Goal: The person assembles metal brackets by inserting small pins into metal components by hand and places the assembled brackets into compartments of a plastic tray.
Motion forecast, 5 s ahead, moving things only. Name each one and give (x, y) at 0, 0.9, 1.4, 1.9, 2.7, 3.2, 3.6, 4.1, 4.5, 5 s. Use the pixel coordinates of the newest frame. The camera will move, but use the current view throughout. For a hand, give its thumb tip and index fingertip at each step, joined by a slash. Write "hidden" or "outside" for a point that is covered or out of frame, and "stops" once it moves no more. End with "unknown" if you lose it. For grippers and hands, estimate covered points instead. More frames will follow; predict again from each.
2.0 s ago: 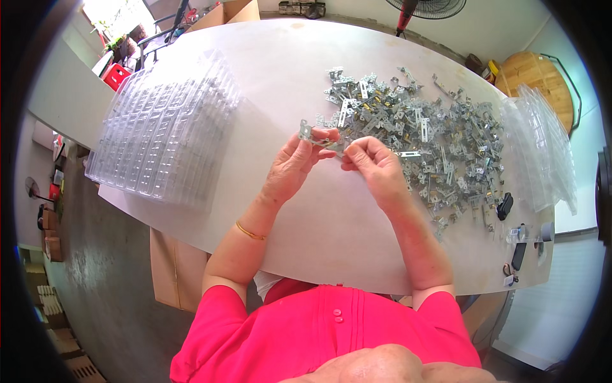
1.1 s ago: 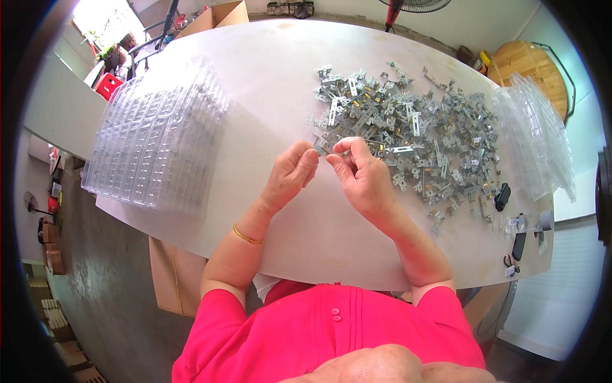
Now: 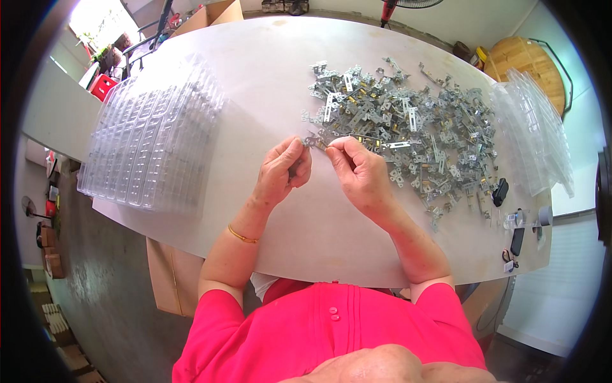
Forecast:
silver hinged metal bracket: (307, 144) (321, 162) (320, 162) (321, 148) (310, 158) (327, 155) (326, 153) (294, 124) (292, 118) (297, 130)
thin metal pin: (324, 146) (322, 153) (324, 150) (341, 130) (324, 153) (332, 135) (339, 130) (312, 167) (299, 180) (299, 182)
left hand: (294, 137)/(301, 159) (324, 169)/(318, 167) (323, 167)/(317, 162) (318, 160)/(324, 157) (320, 157)/(316, 146) (315, 162)/(325, 160) (324, 162)/(322, 151) (297, 133)/(295, 129) (295, 126)/(291, 124) (298, 132)/(294, 125)
right hand: (331, 152)/(334, 152) (331, 157)/(327, 157) (331, 152)/(330, 152) (348, 138)/(349, 136) (330, 154)/(337, 154) (341, 141)/(340, 139) (345, 137)/(344, 137) (321, 171)/(320, 170) (306, 185)/(306, 185) (305, 185)/(305, 187)

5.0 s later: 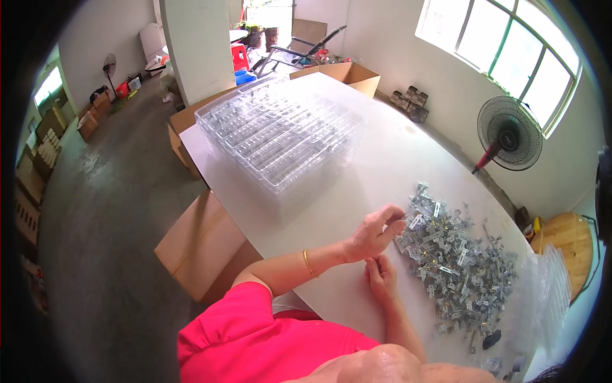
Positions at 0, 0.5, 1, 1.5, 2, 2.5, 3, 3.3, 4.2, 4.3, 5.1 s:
silver hinged metal bracket: (400, 221) (262, 80) (222, 85) (253, 62) (258, 68) (274, 82) (274, 89) (272, 93) hidden hidden hidden
thin metal pin: (367, 255) (365, 257) (366, 256) (372, 260) (375, 263) (374, 263) (370, 262) (369, 261) (358, 256) (357, 257) (330, 277)
left hand: (400, 223)/(399, 217) (257, 87)/(258, 87) (223, 88)/(220, 87) (249, 71)/(245, 71) (256, 75)/(252, 75) (266, 88)/(264, 85) (267, 91)/(265, 88) (265, 89)/(265, 87) (299, 70)/(293, 63) (339, 109)/(338, 96) (409, 238)/(409, 234)
right hand: (369, 260)/(367, 262) (368, 260)/(367, 262) (370, 262)/(369, 263) (373, 265)/(372, 268) (376, 268)/(376, 270) (375, 269)/(375, 270) (372, 267)/(372, 268) (371, 267)/(372, 267) (360, 262)/(362, 261) (361, 263)/(362, 261) (337, 284)/(339, 283)

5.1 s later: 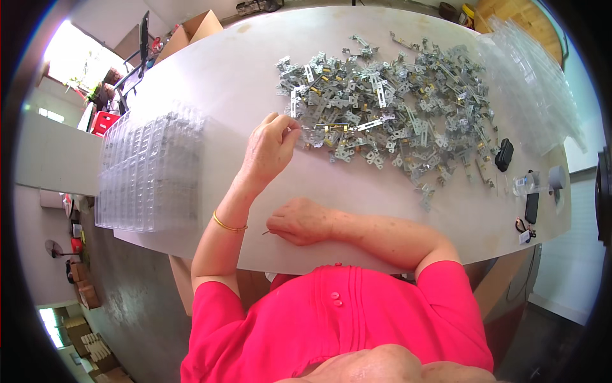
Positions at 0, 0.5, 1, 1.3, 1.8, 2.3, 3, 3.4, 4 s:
thin metal pin: (266, 233) (264, 231) (264, 231) (263, 232) (264, 228) (278, 165) (268, 139) (269, 140) (277, 142)
silver hinged metal bracket: hidden hidden hidden hidden (298, 97) (255, 141) (256, 142) (253, 141) (264, 155)
left hand: (295, 133)/(292, 130) (327, 132)/(326, 122) (326, 133)/(323, 125) (326, 131)/(323, 123) (295, 111)/(291, 104) (252, 138)/(261, 135) (256, 146)/(256, 137) (254, 148)/(253, 137) (261, 155)/(264, 145)
right hand: (277, 232)/(280, 229) (274, 231)/(278, 228) (273, 231)/(277, 227) (272, 232)/(277, 227) (272, 230)/(277, 226) (284, 172)/(285, 174) (269, 142)/(270, 147) (269, 143)/(273, 137) (278, 145)/(278, 146)

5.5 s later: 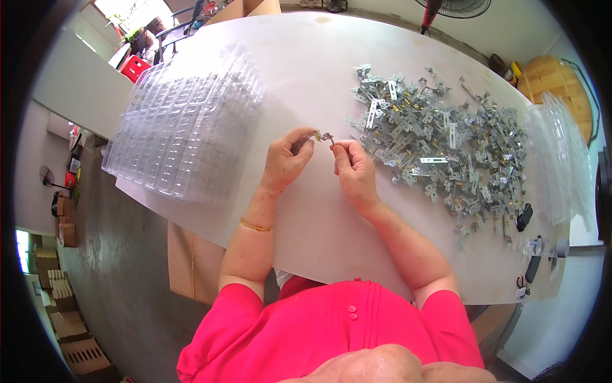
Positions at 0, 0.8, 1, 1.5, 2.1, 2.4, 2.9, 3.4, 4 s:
thin metal pin: (332, 141) (333, 150) (351, 127) (326, 148) (336, 139) (336, 135) (328, 142) (327, 146) (342, 127)
silver hinged metal bracket: (312, 137) (319, 153) (320, 159) (316, 153) (311, 134) (307, 145) (311, 152) (320, 147) (308, 152)
left hand: (311, 142)/(315, 134) (312, 154)/(314, 149) (318, 162)/(319, 158) (314, 148)/(319, 148) (295, 129)/(313, 120) (298, 130)/(317, 133) (314, 139)/(323, 144) (323, 149)/(325, 151) (313, 141)/(320, 149)
right hand: (335, 146)/(332, 151) (337, 144)/(334, 151) (349, 132)/(346, 137) (333, 149)/(334, 149) (347, 134)/(342, 137) (338, 139)/(335, 143) (334, 146)/(330, 146) (333, 150)/(332, 145) (343, 135)/(344, 133)

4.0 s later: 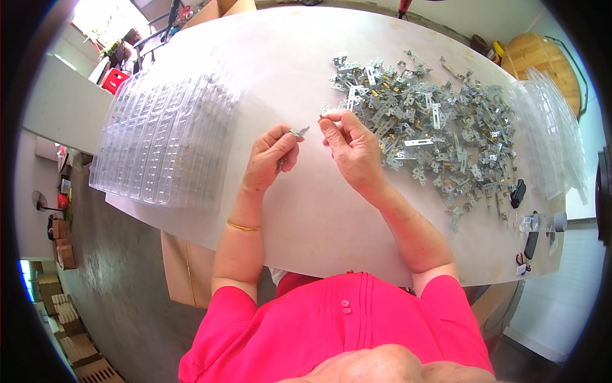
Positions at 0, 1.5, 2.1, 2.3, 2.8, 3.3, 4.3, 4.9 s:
thin metal pin: (320, 117) (315, 124) (322, 122) (323, 120) (311, 133) (309, 141) (319, 133) (325, 123)
silver hinged metal bracket: (289, 146) (315, 155) (314, 141) (315, 140) (307, 122) (310, 123) (311, 122) (330, 146)
left hand: (293, 134)/(301, 142) (315, 157)/(314, 157) (305, 144)/(313, 136) (307, 150)/(321, 142) (305, 142)/(305, 121) (309, 145)/(309, 120) (308, 139)/(310, 121) (319, 157)/(335, 144)
right hand: (323, 124)/(323, 123) (316, 133)/(318, 132) (325, 127)/(325, 131) (327, 122)/(328, 127) (320, 138)/(320, 136) (319, 143)/(320, 141) (329, 136)/(330, 134) (333, 128)/(331, 127)

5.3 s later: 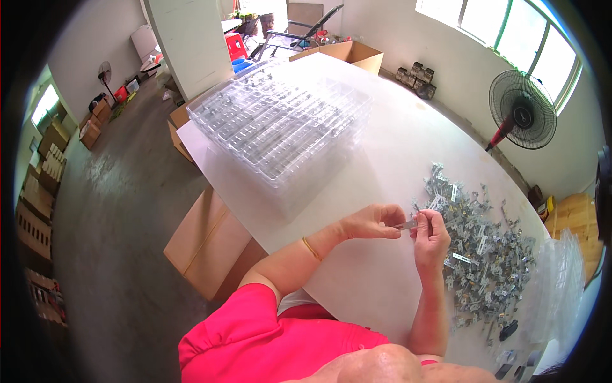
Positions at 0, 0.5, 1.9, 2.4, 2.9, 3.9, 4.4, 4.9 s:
thin metal pin: (417, 208) (423, 214) (368, 226) (367, 227) (366, 226) (351, 231) stops
silver hinged metal bracket: (407, 225) (398, 204) (221, 98) hidden hidden hidden hidden hidden
left hand: (398, 235)/(404, 226) (397, 209)/(399, 205) (219, 101)/(219, 99) (221, 109)/(220, 105) (218, 99)/(216, 98) (409, 213)/(410, 207) (399, 214)/(404, 209) (397, 218)/(402, 215)
right hand: (420, 215)/(418, 215) (424, 219)/(424, 216) (374, 231)/(375, 231) (373, 232)/(374, 232) (371, 232)/(371, 231) (358, 237)/(358, 236) stops

